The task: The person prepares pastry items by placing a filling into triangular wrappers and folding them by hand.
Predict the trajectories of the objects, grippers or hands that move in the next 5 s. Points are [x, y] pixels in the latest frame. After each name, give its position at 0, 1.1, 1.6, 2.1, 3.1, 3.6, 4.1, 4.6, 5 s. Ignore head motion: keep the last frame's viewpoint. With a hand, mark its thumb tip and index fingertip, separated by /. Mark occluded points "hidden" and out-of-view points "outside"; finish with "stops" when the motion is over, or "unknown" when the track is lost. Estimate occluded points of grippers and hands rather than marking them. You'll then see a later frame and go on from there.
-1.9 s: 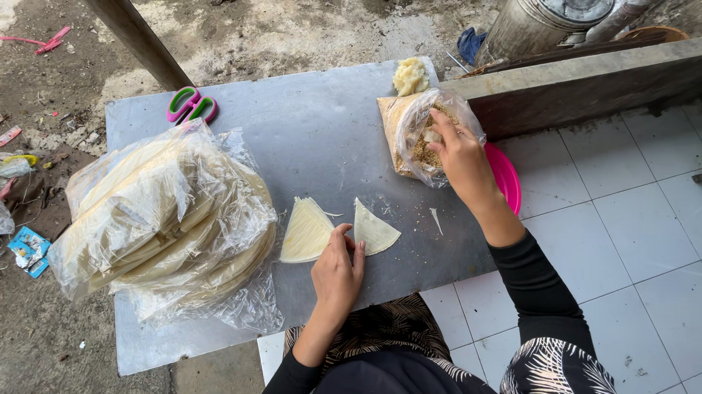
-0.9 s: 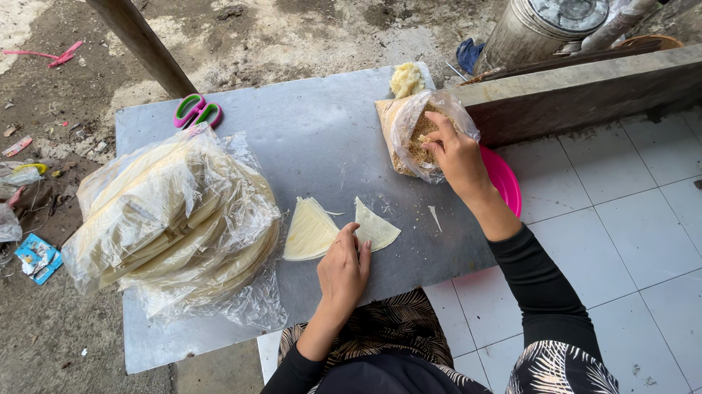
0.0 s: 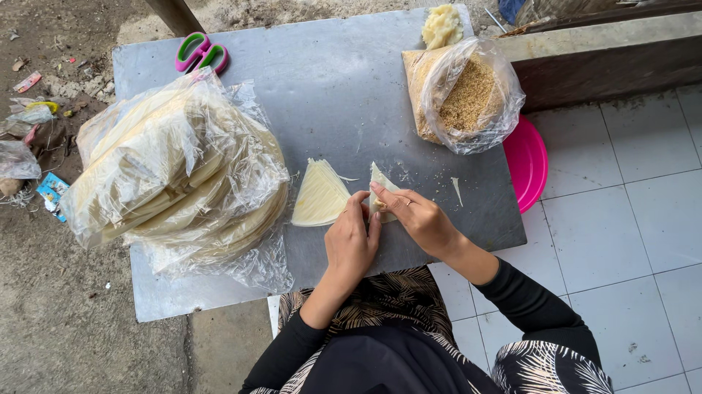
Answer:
triangular pastry wrapper: [382, 193] [389, 196] [390, 194] [385, 194] [382, 185] [379, 188] [379, 182] [377, 179] [372, 180]
small pale scoop piece: [378, 202] [413, 169] [462, 86] [455, 95] stops
left hand: [376, 213]/[364, 192] [376, 213]/[365, 192] [377, 214]/[362, 190] [384, 227]/[364, 193] [374, 196]/[369, 187] [370, 204]/[370, 202] [369, 198]/[370, 196] [373, 191]/[362, 184] [349, 181]/[327, 160]
right hand: [386, 211]/[374, 182] [416, 176]/[429, 148] [464, 105]/[467, 75] [404, 204]/[413, 170] [387, 194]/[384, 151] [384, 202]/[381, 178] [383, 202]/[381, 167] [380, 188]/[383, 165] [393, 198]/[378, 168]

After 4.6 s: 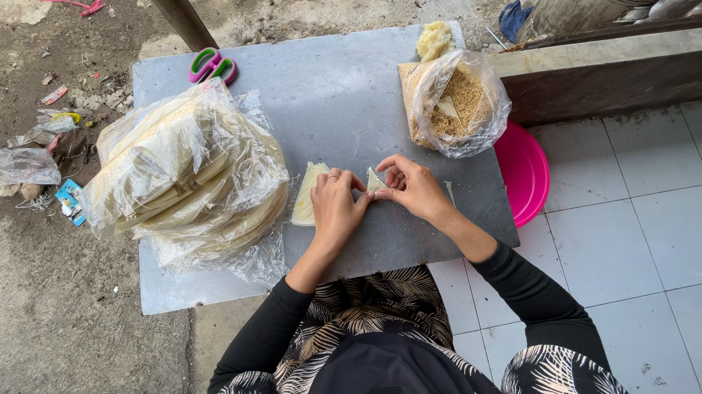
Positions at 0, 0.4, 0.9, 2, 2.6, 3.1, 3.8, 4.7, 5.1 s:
triangular pastry wrapper: [374, 185] [370, 186] [377, 170] hidden hidden hidden hidden hidden hidden
triangular pastry wrapper: hidden hidden hidden [393, 194] [388, 198] [388, 199] [384, 200] stops
stack of triangular wrappers: [309, 194] [323, 196] [326, 197] [317, 195] stops
left hand: [371, 197]/[360, 190] [346, 185]/[325, 165] [329, 222]/[320, 207] [388, 218]/[386, 200] [370, 200]/[362, 199] [372, 207]/[364, 199] [373, 216]/[369, 208] [368, 216]/[364, 201] [365, 217]/[363, 203]
right hand: [377, 194]/[380, 172] [390, 204]/[375, 174] [375, 180]/[370, 145] [489, 24]/[472, 12] [458, 29]/[437, 36] [485, 106]/[475, 96] [405, 192]/[387, 174] [399, 188]/[379, 171] [407, 194]/[381, 180]

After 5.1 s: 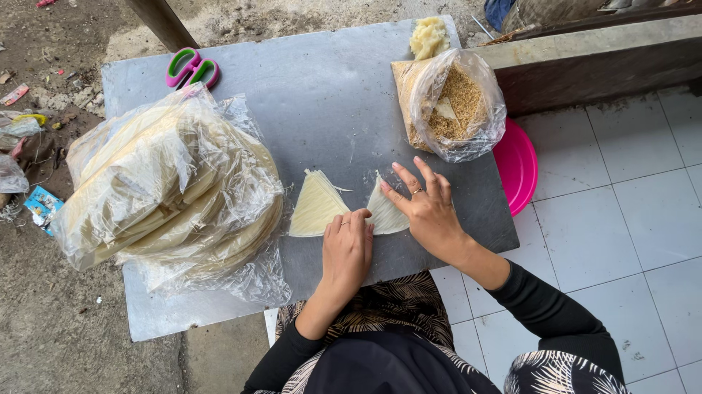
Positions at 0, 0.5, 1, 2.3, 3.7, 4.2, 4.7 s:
small pale scoop piece: [444, 109] [444, 109] [446, 102] [464, 129] [454, 109] [447, 114] [447, 114]
left hand: [369, 226]/[367, 211] [370, 225]/[367, 211] [372, 222]/[369, 210] [374, 227]/[365, 204] [377, 233]/[368, 205] stops
right hand: [410, 200]/[383, 186] [459, 127]/[456, 116] [447, 109]/[447, 74] [461, 127]/[488, 85] [457, 110]/[469, 88] [417, 184]/[421, 160] [408, 213]/[407, 186]

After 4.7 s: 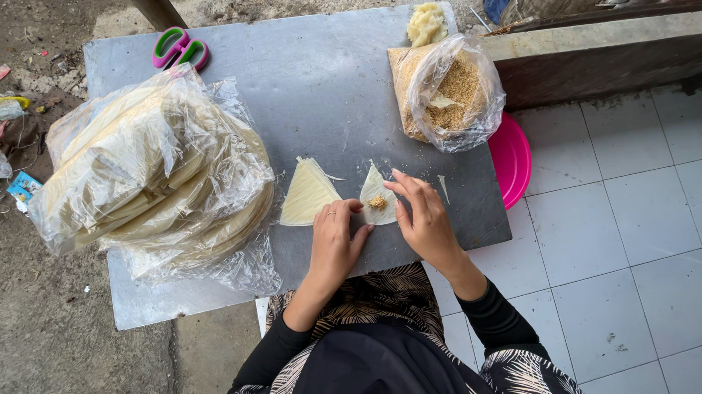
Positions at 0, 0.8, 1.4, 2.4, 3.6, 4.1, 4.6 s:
triangular pastry wrapper: [377, 198] [376, 199] [375, 199] [379, 196] [374, 186] stops
left hand: [371, 226]/[360, 206] [370, 226]/[357, 199] [371, 228]/[358, 199] [370, 223]/[373, 210] [366, 199]/[364, 194] [366, 202]/[363, 199] [366, 195]/[360, 192]
right hand: [399, 203]/[398, 174] [402, 207]/[399, 178] [394, 204]/[384, 173] [394, 209]/[405, 193] [380, 199]/[383, 185] [376, 202]/[379, 196] [376, 204]/[378, 196]

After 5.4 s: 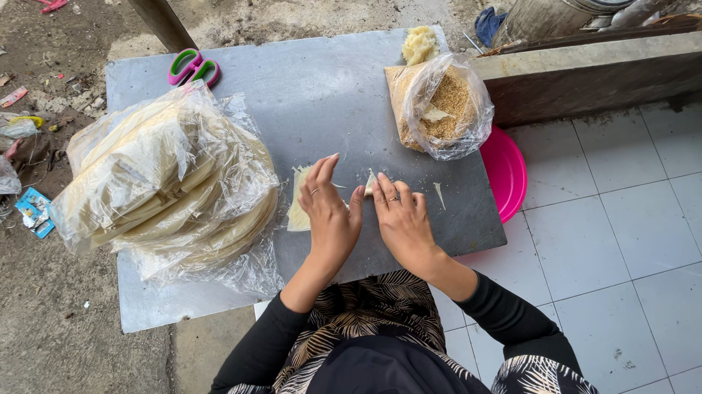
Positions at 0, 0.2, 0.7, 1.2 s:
triangular pastry wrapper: [371, 186] [368, 175] [384, 167] [566, 155]
stack of triangular wrappers: [303, 200] [319, 197] [322, 197] [321, 191]
left hand: [360, 191]/[333, 160] [344, 209]/[306, 186] [340, 221]/[320, 201] [327, 210]/[323, 205]
right hand: [387, 209]/[376, 180] [385, 176]/[375, 146] [387, 170]/[393, 149] [567, 156]/[575, 147]

